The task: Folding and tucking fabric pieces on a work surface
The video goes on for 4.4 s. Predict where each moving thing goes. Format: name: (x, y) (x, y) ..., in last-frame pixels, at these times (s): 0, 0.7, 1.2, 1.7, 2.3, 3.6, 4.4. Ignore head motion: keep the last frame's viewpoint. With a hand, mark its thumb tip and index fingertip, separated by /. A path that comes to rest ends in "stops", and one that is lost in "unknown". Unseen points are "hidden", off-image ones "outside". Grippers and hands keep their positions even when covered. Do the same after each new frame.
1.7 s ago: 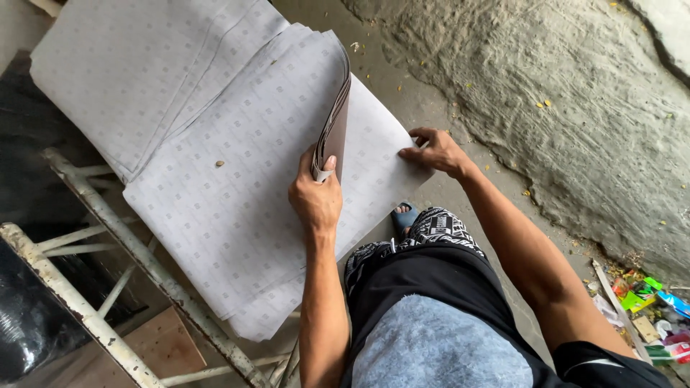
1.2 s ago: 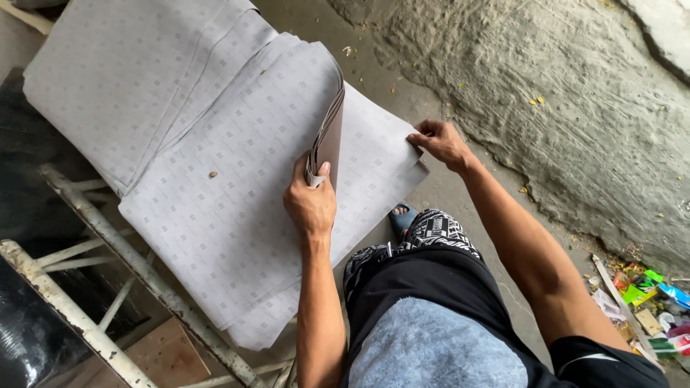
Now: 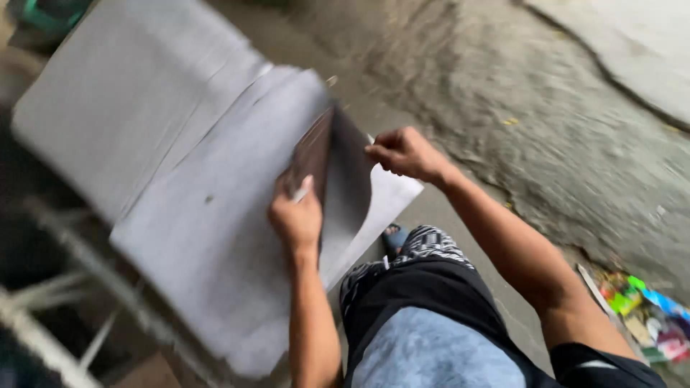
stack of brown leatherette sheets with grey patterned backing: (259, 210) (259, 200) stops
left hand: (306, 178)/(292, 171) (315, 170)/(302, 168) (316, 171)/(301, 168) (316, 170)/(303, 169) (326, 174)/(318, 172) (344, 177)/(326, 173) (317, 171)/(301, 169)
right hand: (364, 150)/(373, 164) (383, 158)/(387, 164) (393, 164)/(402, 157) (399, 168)/(405, 155) (332, 162)/(343, 174) (337, 153)/(352, 170) (377, 176)/(379, 181)

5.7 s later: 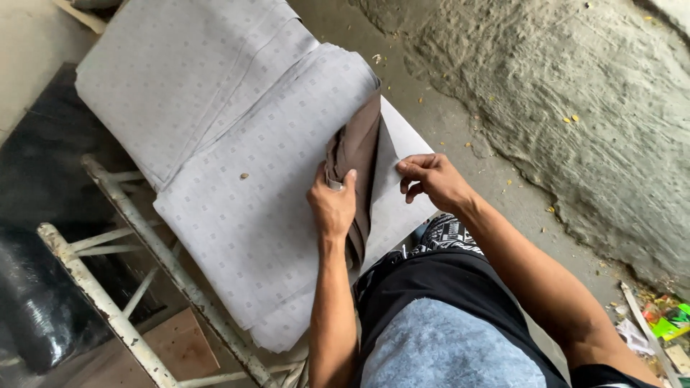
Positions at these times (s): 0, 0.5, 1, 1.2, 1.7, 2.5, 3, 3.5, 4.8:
left hand: (354, 168)/(335, 156) (365, 173)/(346, 158) (352, 171)/(333, 157) (351, 172)/(333, 159) (351, 173)/(333, 160) (350, 173)/(329, 161) (362, 172)/(348, 156) (360, 169)/(344, 162) (386, 168)/(341, 130)
right hand: (395, 166)/(391, 174) (408, 153)/(410, 162) (427, 173)/(443, 157) (424, 167)/(433, 159) (444, 141)/(446, 136) (408, 146)/(411, 164) (379, 151)/(385, 168) (416, 133)/(412, 143) (372, 144)/(377, 155)

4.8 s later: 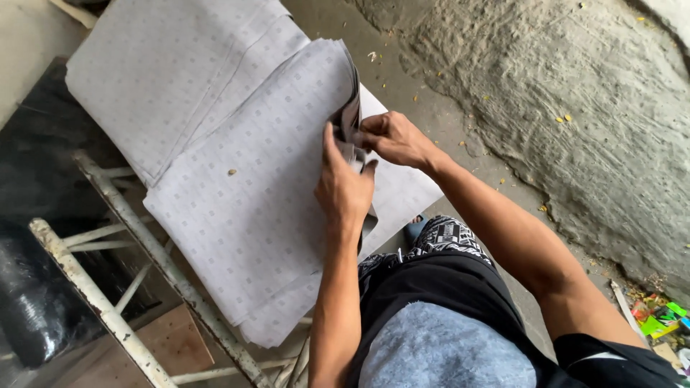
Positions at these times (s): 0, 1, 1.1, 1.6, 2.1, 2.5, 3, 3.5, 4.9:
stack of brown leatherette sheets with grey patterned backing: (289, 181) (289, 179) (287, 181) (276, 182) (287, 177) (292, 168) (306, 163) (312, 155) (297, 157)
left hand: (373, 163)/(329, 124) (315, 153)/(286, 133) (314, 155)/(286, 139) (328, 173)/(283, 147) (348, 153)/(315, 141) (343, 152)/(316, 141) (289, 172)/(297, 163) (306, 164)/(274, 155) (300, 150)/(270, 139)
right hand: (361, 140)/(366, 150) (398, 157)/(407, 164) (382, 154)/(394, 165) (332, 168)/(334, 170) (342, 184)/(338, 180) (398, 161)/(389, 158) (408, 177)/(409, 169) (378, 154)/(388, 169) (381, 168)/(386, 175)

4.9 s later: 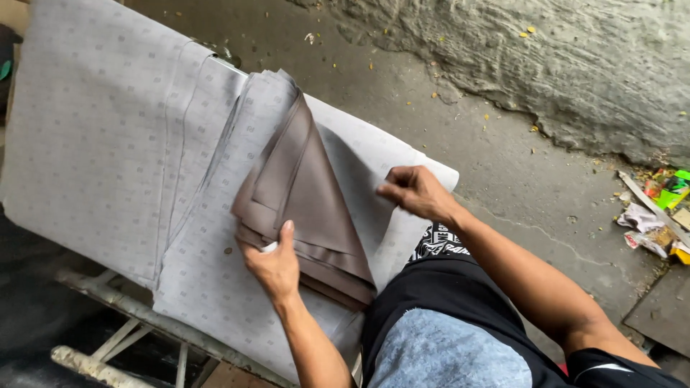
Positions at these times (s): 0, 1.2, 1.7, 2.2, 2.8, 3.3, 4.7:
left hand: (292, 216)/(256, 216) (314, 210)/(274, 202) (327, 207)/(299, 191) (324, 197)/(296, 193) (320, 201)/(291, 195) (324, 208)/(298, 194) (331, 197)/(305, 186)
right hand: (380, 192)/(387, 197) (399, 167)/(404, 160) (318, 202)/(331, 205) (384, 168)/(396, 141) (357, 174)/(362, 185) (351, 196)/(347, 192) (397, 144)/(401, 146)

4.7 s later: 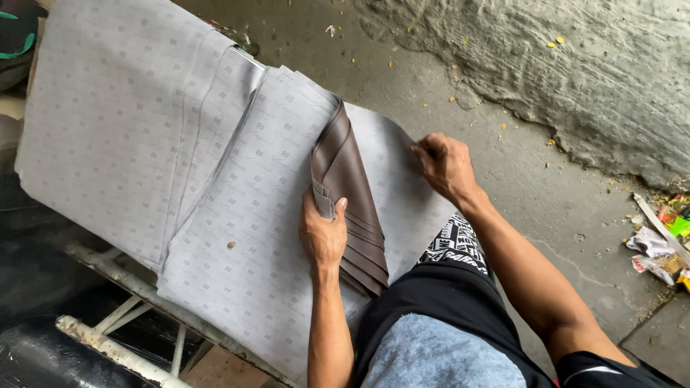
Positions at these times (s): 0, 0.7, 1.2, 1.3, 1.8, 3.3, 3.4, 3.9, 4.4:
left hand: (343, 201)/(317, 187) (354, 191)/(325, 180) (356, 187)/(325, 180) (356, 187)/(325, 180) (357, 187)/(326, 182) (362, 200)/(335, 179) (361, 201)/(332, 179) (370, 201)/(339, 178) (369, 215)/(353, 190)
right hand: (414, 152)/(417, 154) (385, 169)/(385, 160) (421, 164)/(424, 151) (420, 165)/(423, 152) (415, 167)/(423, 151) (454, 176)/(457, 187) (457, 180)/(461, 181) (414, 201)/(422, 213) (350, 215)/(356, 220)

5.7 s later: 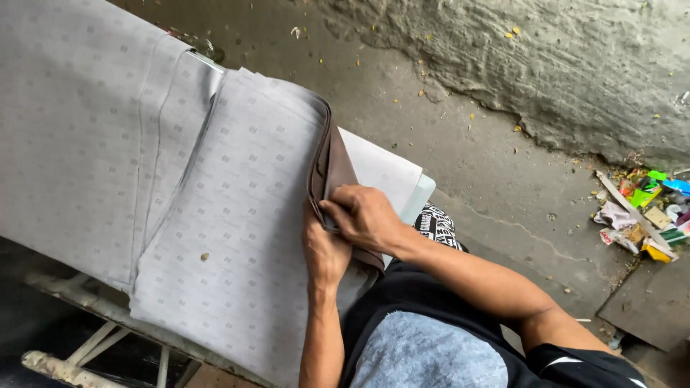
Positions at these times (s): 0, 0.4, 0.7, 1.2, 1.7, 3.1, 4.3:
left hand: (352, 215)/(327, 196) (340, 211)/(312, 194) (343, 210)/(315, 192) (342, 209)/(315, 191) (343, 209)/(316, 188) (359, 210)/(329, 184) (344, 228)/(310, 204)
right hand: (324, 204)/(338, 215) (391, 159)/(392, 154) (395, 168)/(398, 154) (407, 166)/(406, 152) (400, 176)/(408, 166) (368, 166)/(373, 177) (359, 201)/(368, 213)

